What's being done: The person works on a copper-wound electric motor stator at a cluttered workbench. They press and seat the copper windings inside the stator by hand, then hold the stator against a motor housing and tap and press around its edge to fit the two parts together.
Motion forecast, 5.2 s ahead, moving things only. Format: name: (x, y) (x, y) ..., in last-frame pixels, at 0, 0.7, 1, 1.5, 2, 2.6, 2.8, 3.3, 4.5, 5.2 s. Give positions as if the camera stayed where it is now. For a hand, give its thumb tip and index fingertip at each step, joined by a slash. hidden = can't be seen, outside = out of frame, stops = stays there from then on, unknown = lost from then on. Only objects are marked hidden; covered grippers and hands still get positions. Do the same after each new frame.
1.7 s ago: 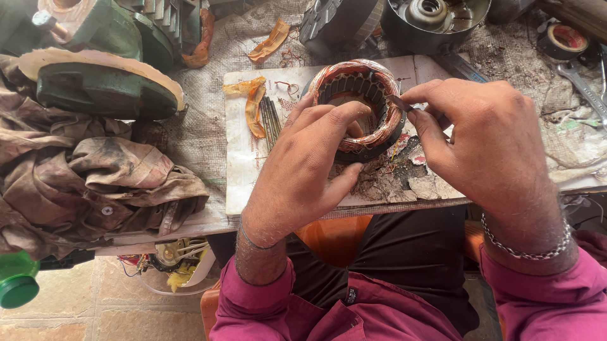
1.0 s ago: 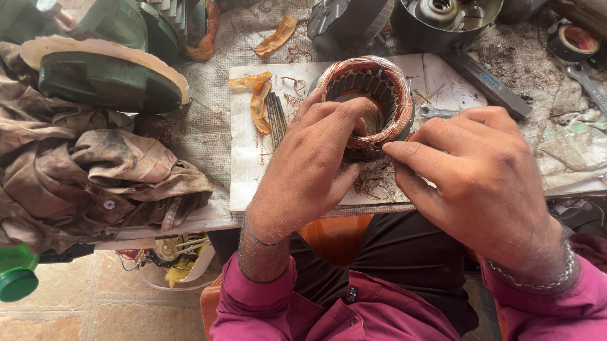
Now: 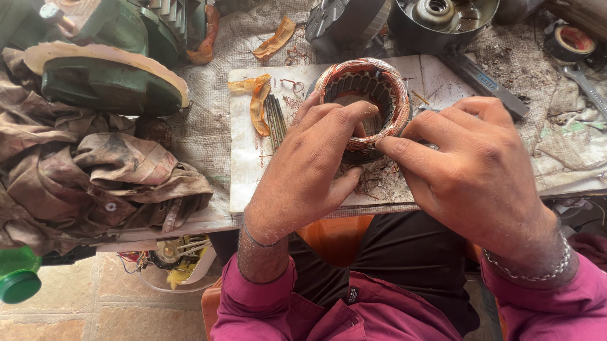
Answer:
thin flat stick tool: hidden hidden hidden hidden hidden hidden hidden (396, 142) (406, 111) (400, 115)
left hand: (356, 171)/(373, 107) (359, 175)/(373, 107) (360, 176)/(373, 108) (368, 184)/(374, 107) (357, 166)/(373, 108) (356, 164)/(372, 108) (354, 164)/(371, 109) (359, 154)/(372, 103) (356, 186)/(363, 156) (351, 171)/(368, 150)
right hand: (404, 156)/(384, 143) (412, 155)/(391, 149) (400, 160)/(386, 148) (423, 153)/(401, 150) (409, 152)/(386, 143) (409, 160)/(387, 152) (400, 162)/(382, 153) (430, 154)/(416, 144) (413, 120)/(414, 114) (415, 127)/(416, 117)

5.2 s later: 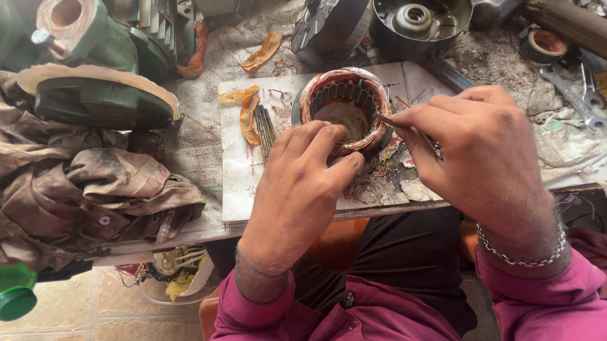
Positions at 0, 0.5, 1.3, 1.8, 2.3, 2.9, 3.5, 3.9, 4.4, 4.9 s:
thin flat stick tool: (386, 120) (386, 120) (384, 118) (388, 107) (387, 107) (374, 131) (386, 117) hidden hidden hidden
left hand: (341, 176)/(357, 155) (343, 168)/(359, 156) (359, 159)/(364, 148) (352, 158)/(355, 141) (365, 169)/(336, 134) (365, 169)/(333, 141) stops
right hand: (402, 131)/(402, 121) (402, 133)/(400, 123) (398, 130)/(397, 123) (403, 121)/(402, 114) (401, 121)/(405, 116) (390, 144)/(388, 134) (395, 134)/(396, 123) (389, 149)/(369, 120) (400, 136)/(374, 108) (395, 129)/(372, 101)

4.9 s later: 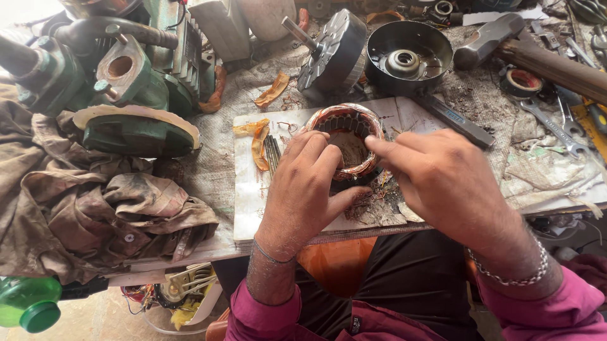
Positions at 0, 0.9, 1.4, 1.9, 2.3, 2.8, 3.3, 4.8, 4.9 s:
left hand: (363, 193)/(333, 167) (362, 194)/(335, 168) (360, 194)/(334, 166) (362, 193)/(334, 165) (347, 195)/(332, 168) (367, 195)/(341, 158) (375, 190)/(347, 152) (375, 193)/(342, 154) (372, 192)/(342, 152)
right hand: (392, 157)/(369, 132) (386, 155)/(373, 135) (399, 151)/(383, 133) (394, 154)/(382, 136) (392, 165)/(375, 149) (388, 177)/(366, 158) (402, 173)/(372, 153) (397, 172)/(370, 154) (392, 162)/(376, 145)

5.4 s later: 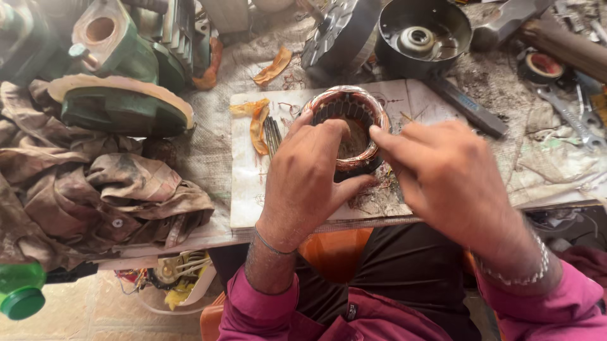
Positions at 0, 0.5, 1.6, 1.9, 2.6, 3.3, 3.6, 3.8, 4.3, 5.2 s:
copper-wound motor stator: (345, 130) (345, 129) (345, 129) (345, 129) (347, 129) (337, 125) (336, 127) (342, 131) (348, 147) (353, 147)
thin flat stick tool: hidden hidden hidden hidden (395, 101) hidden hidden hidden (533, 106) (392, 165)
left hand: (375, 182)/(343, 139) (376, 182)/(344, 139) (376, 181)/(346, 137) (377, 181)/(347, 136) (374, 179)/(347, 136) (373, 171)/(333, 151) (372, 170)/(334, 154) (377, 170)/(340, 160) (381, 190)/(349, 174) (385, 195)/(326, 126)
right hand: (391, 147)/(378, 121) (406, 158)/(382, 134) (390, 154)/(364, 125) (405, 158)/(386, 132) (418, 121)/(401, 101) (489, 116)/(474, 110) (485, 119)/(472, 109) (487, 125)/(480, 113) (515, 152)/(514, 137) (405, 167)/(405, 156)

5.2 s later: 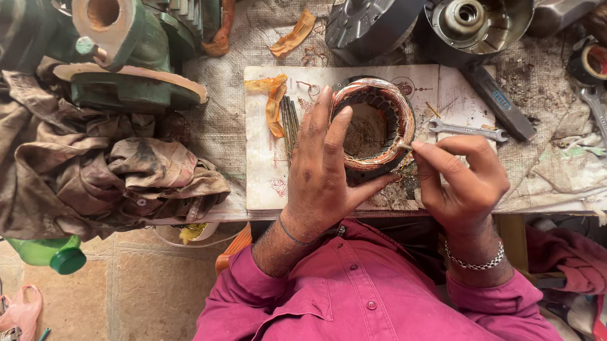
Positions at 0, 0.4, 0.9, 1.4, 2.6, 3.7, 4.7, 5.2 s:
thin flat stick tool: (406, 146) (407, 145) (401, 148) (428, 138) (421, 143) (386, 179) hidden hidden
left hand: (394, 175)/(345, 107) (394, 177)/(343, 108) (386, 179)/(329, 89) (385, 175)/(353, 103) (373, 159)/(350, 119) (386, 171)/(383, 147) (377, 165)/(385, 148) (380, 165)/(380, 147)
right hand: (419, 148)/(422, 139) (423, 148)/(425, 140) (418, 158)/(418, 146) (429, 142)/(438, 134) (422, 149)/(429, 141) (401, 184)/(392, 171) (398, 188)/(391, 175) (396, 181)/(388, 163)

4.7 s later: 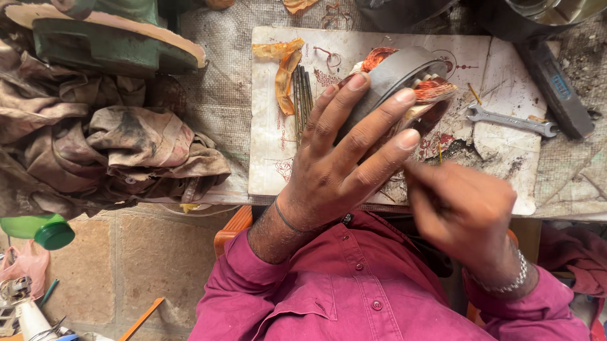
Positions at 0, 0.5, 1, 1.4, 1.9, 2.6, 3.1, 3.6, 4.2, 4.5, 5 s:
thin flat stick tool: hidden hidden hidden hidden (399, 158) (401, 160) (393, 164) (386, 167) (390, 162) (414, 152) (423, 128)
right hand: (414, 176)/(409, 162) (413, 168)/(407, 148) (417, 168)/(413, 151) (411, 170)/(407, 154) (410, 178)/(406, 157) (405, 168)/(406, 156) (399, 173)/(394, 160) (397, 173)/(396, 165) (400, 168)/(402, 157) (422, 157)/(433, 152) (440, 149)/(436, 129)

